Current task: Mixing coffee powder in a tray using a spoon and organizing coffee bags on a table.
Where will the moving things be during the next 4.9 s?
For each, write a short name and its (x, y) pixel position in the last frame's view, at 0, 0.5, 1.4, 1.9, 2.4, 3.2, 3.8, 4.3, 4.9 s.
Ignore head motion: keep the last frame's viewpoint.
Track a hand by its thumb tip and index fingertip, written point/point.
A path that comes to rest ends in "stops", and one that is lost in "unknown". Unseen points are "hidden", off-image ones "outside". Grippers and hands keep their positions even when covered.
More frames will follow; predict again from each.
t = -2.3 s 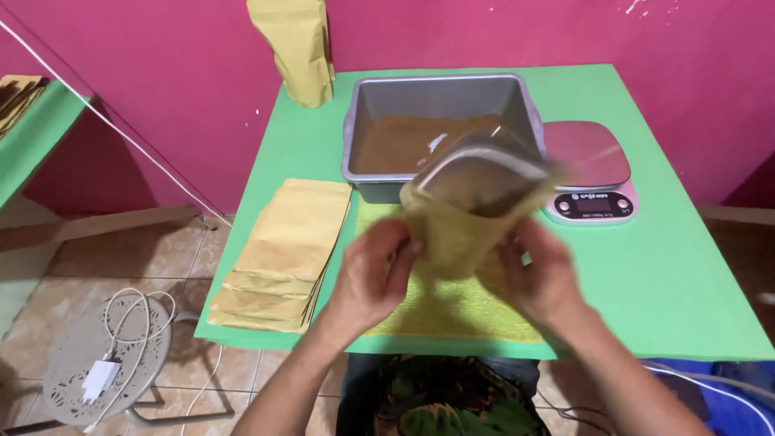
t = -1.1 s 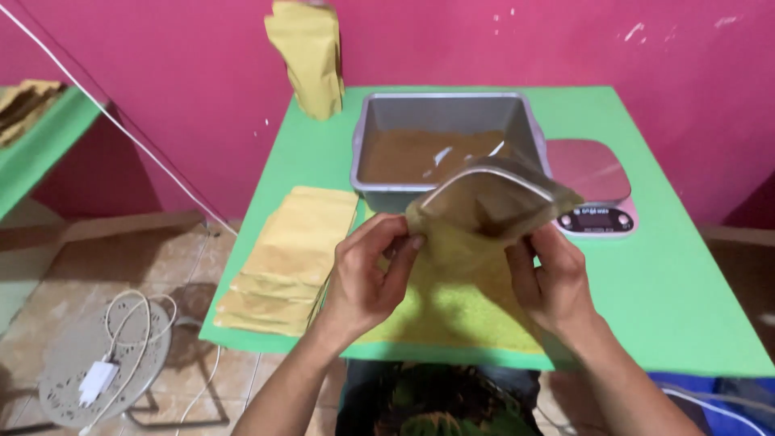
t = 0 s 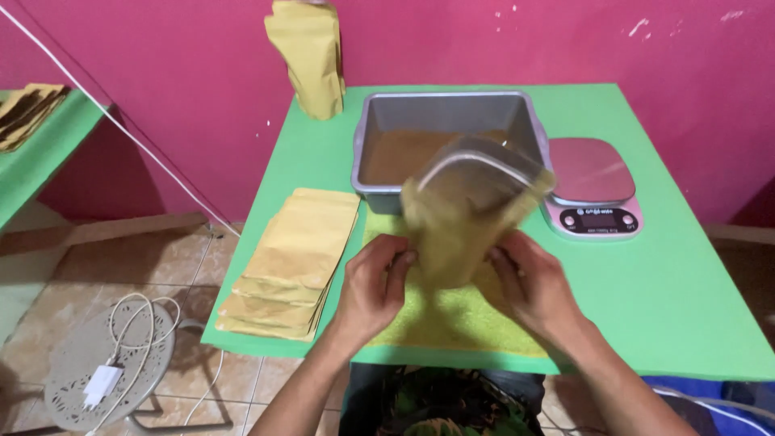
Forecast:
open kraft paper coffee pouch: (466, 216) (456, 244) (455, 233) (449, 247) (448, 249) (463, 239) (456, 228) (465, 234) (453, 241)
left hand: (411, 254)/(413, 254) (413, 291)/(412, 287) (413, 278)/(413, 279) (406, 292)/(403, 293) (411, 274)/(407, 279) (420, 267)/(416, 261) (418, 249)/(415, 250) (423, 256)/(425, 251) (415, 294)/(413, 268)
right hand: (489, 253)/(493, 255) (476, 281)/(480, 286) (485, 275)/(485, 274) (471, 287)/(482, 295) (472, 275)/(482, 281) (489, 260)/(493, 255) (482, 242)/(491, 253) (492, 260)/(493, 254) (468, 295)/(475, 286)

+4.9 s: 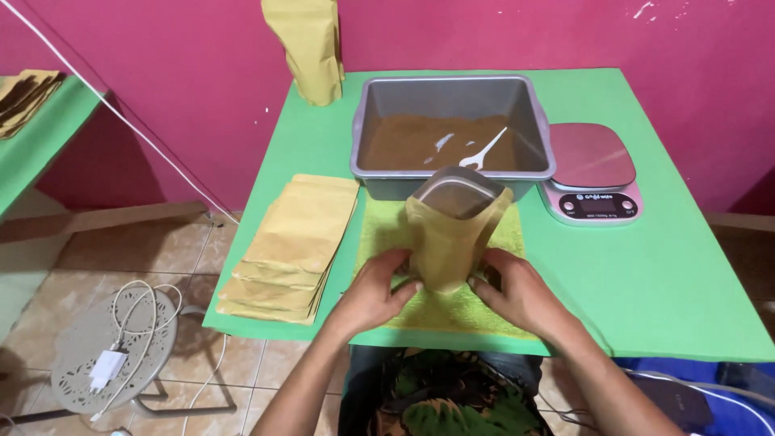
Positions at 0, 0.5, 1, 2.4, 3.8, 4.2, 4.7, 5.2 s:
open kraft paper coffee pouch: (454, 231) (484, 190) (473, 211) (508, 197) (450, 258) (517, 205) (462, 263) (456, 257)
left hand: (416, 284)/(414, 259) (414, 238)/(418, 234) (421, 264)/(418, 256) (462, 297)/(440, 231) (445, 327)/(423, 277) (463, 298)/(450, 207) (449, 320)/(430, 280) (432, 336)/(433, 257)
right hand: (469, 285)/(476, 276) (508, 230)/(506, 237) (498, 255)/(500, 256) (472, 297)/(483, 245) (441, 330)/(452, 282) (472, 303)/(485, 241) (448, 326)/(450, 279) (441, 324)/(485, 240)

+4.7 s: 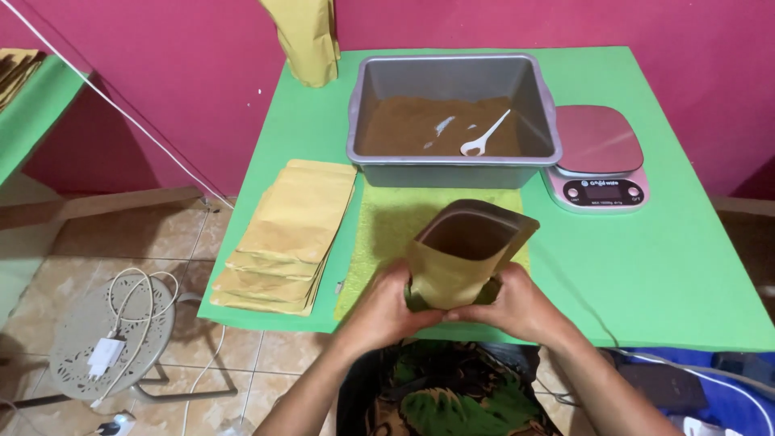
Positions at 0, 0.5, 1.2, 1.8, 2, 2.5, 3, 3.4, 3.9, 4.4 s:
open kraft paper coffee pouch: (463, 256) (457, 249) (454, 229) (469, 248) (472, 248) (454, 231) (482, 272) (460, 231) (459, 234) (486, 186)
left hand: (449, 314)/(430, 273) (432, 332)/(433, 249) (451, 312)/(440, 243) (443, 309)/(424, 275) (425, 283)/(412, 217) (421, 272)/(414, 260) (434, 310)/(418, 256) (446, 289)/(410, 243) (459, 303)/(406, 253) (466, 268)/(435, 199)
right hand: (448, 320)/(451, 271) (441, 318)/(487, 231) (454, 314)/(465, 250) (463, 317)/(465, 276) (438, 310)/(456, 270) (456, 288)/(477, 238) (456, 308)/(466, 267) (455, 289)/(482, 236) (449, 306)/(468, 248) (454, 271)/(480, 218)

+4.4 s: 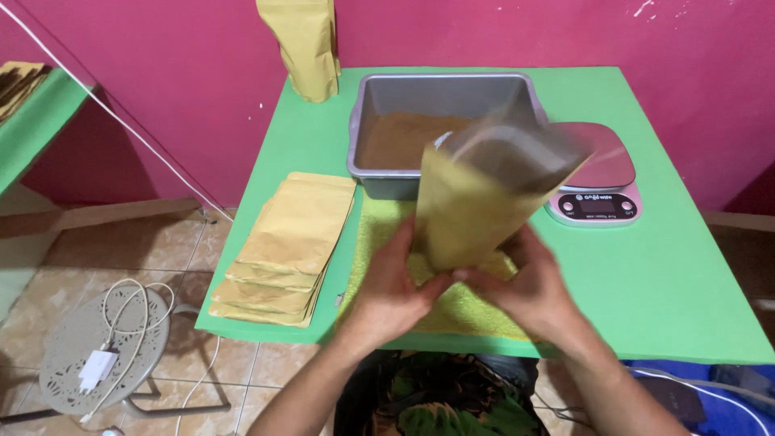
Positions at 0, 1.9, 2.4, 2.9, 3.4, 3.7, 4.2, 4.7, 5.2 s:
open kraft paper coffee pouch: (487, 196) (455, 246) (442, 253) (447, 245) (458, 251) (465, 256) (455, 249) (456, 251) (469, 254)
right hand: (455, 280)/(480, 227) (442, 316)/(468, 237) (438, 318)/(467, 232) (428, 304)/(449, 244) (446, 320)/(452, 267) (456, 317)/(458, 264) (471, 331)/(507, 217) (442, 312)/(462, 264) (447, 319)/(461, 271)

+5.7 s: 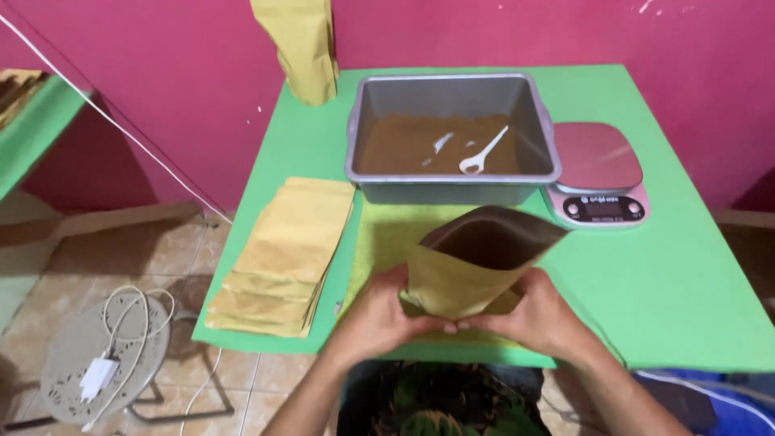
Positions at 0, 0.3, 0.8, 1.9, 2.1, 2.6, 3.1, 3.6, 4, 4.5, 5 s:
open kraft paper coffee pouch: (475, 263) (456, 257) (458, 260) (462, 250) (458, 259) (457, 258) (478, 212) (472, 218) (464, 243) (452, 245) (488, 205)
left hand: (457, 333)/(441, 275) (442, 319)/(432, 275) (443, 326)/(439, 277) (455, 315)/(429, 268) (451, 325)/(428, 269) (447, 312)/(426, 260) (447, 289)/(416, 229) (456, 306)/(431, 264) (452, 317)/(424, 260) (456, 302)/(424, 247) (459, 285)/(430, 231)
right hand: (459, 329)/(467, 273) (450, 322)/(467, 262) (448, 326)/(454, 282) (461, 313)/(474, 260) (451, 323)/(467, 276) (447, 307)/(471, 271) (462, 289)/(487, 244) (464, 298)/(492, 254) (454, 311)/(474, 262) (452, 302)/(473, 257) (471, 283)/(504, 238)

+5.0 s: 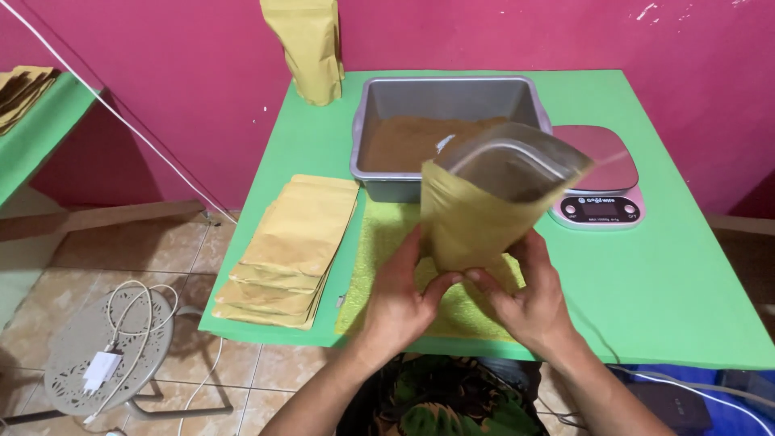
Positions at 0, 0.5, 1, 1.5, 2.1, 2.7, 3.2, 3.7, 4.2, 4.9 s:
open kraft paper coffee pouch: (490, 200) (462, 249) stops
left hand: (462, 275)/(434, 224) (443, 304)/(428, 261) (442, 304)/(427, 264) (441, 301)/(428, 262) (411, 283)/(416, 288) (415, 281)/(413, 292) (410, 283)/(414, 291) (416, 264)/(415, 258) (423, 249)/(424, 246) (418, 251)/(418, 248)
right hand: (473, 275)/(505, 232) (458, 304)/(473, 262) (456, 303)/(470, 259) (459, 304)/(473, 258) (479, 287)/(481, 282) (485, 282)/(485, 283) (487, 285)/(489, 284) (498, 264)/(499, 256) (499, 245)/(505, 234) (506, 252)/(504, 244)

